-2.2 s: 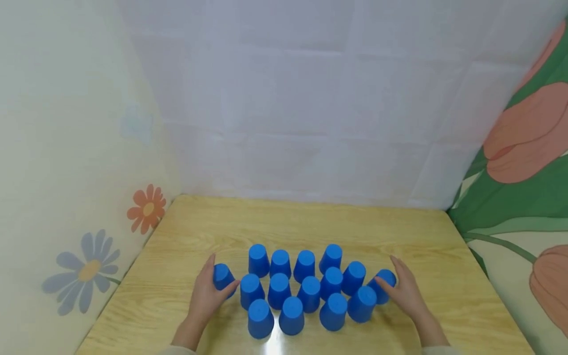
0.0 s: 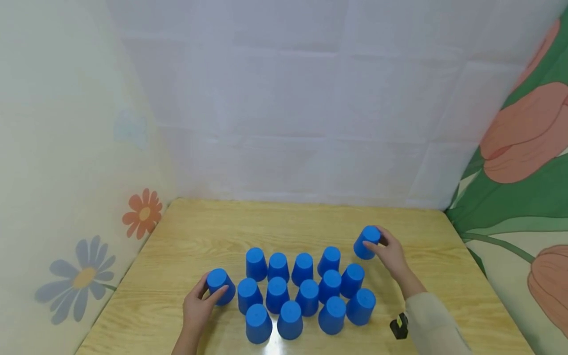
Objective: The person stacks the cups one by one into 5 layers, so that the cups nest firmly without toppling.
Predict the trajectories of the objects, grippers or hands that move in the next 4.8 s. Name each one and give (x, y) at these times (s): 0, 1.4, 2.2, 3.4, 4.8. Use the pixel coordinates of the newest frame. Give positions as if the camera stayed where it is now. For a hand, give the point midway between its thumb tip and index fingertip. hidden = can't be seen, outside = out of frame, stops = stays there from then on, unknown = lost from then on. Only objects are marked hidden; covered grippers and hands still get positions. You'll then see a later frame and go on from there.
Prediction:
blue plastic cup: (367, 243) (327, 226) (321, 234) (315, 232) (315, 232)
blue plastic cup: (220, 286) (221, 287) (220, 286) (220, 287) (214, 268)
left hand: (203, 274) (202, 275) (202, 276) (202, 275) (195, 254)
right hand: (348, 232) (308, 216) (304, 225) (303, 217) (325, 222)

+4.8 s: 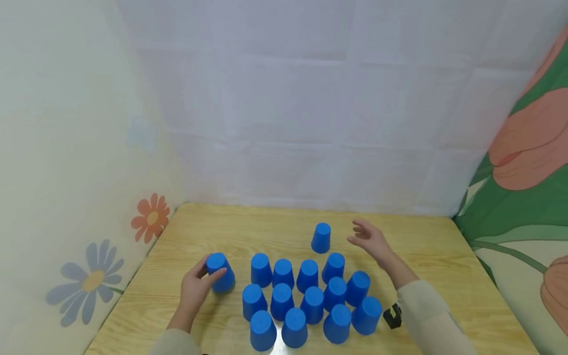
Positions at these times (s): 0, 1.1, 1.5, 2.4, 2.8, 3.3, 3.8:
blue plastic cup: (220, 272) (233, 241) (242, 233) (268, 224) (277, 224) (287, 227) (291, 228)
left hand: (202, 258) (217, 229) (226, 221) (252, 214) (260, 213) (270, 216) (277, 217)
right hand: (330, 227) (351, 268) (351, 282) (345, 297) stops

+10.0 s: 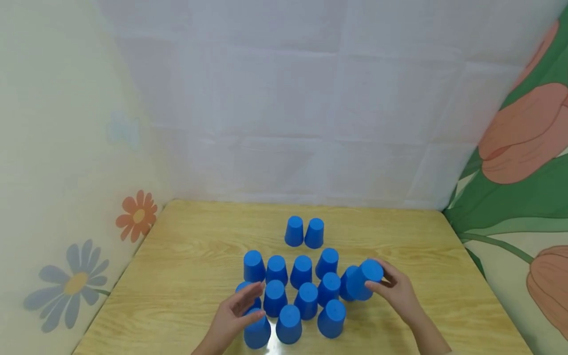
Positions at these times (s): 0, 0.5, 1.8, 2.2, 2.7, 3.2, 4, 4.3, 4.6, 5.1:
blue plastic cup: (365, 279) (364, 252) (346, 231) (342, 231) (339, 233) stops
left hand: (245, 291) (245, 300) (243, 311) stops
right hand: (347, 266) (347, 240) (325, 221) (324, 220) (321, 222) (319, 224) (319, 223) (318, 222) (319, 217) (322, 217)

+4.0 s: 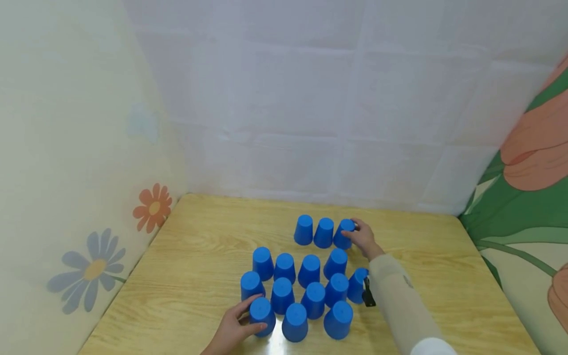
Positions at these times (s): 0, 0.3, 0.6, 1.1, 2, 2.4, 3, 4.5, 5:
blue plastic cup: (262, 316) (262, 316) (262, 318) (261, 317) (262, 303) (262, 290) (264, 261) (271, 224) (275, 222)
right hand: (328, 223) (328, 222) (328, 217) (332, 217) (334, 236) (334, 246) (331, 264) (329, 288) (324, 296)

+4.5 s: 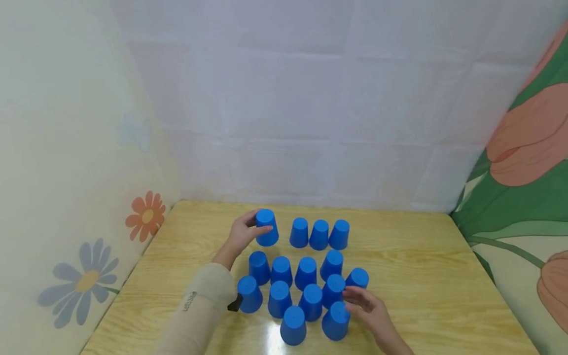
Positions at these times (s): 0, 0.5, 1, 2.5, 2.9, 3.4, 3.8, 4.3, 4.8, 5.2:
blue plastic cup: (266, 227) (271, 225) (273, 224) (277, 229) stops
left hand: (251, 217) (256, 215) (257, 214) (262, 220) (261, 221) (262, 223) (262, 222) (262, 217) (260, 201) (266, 198)
right hand: (327, 289) (321, 298) (317, 303) stops

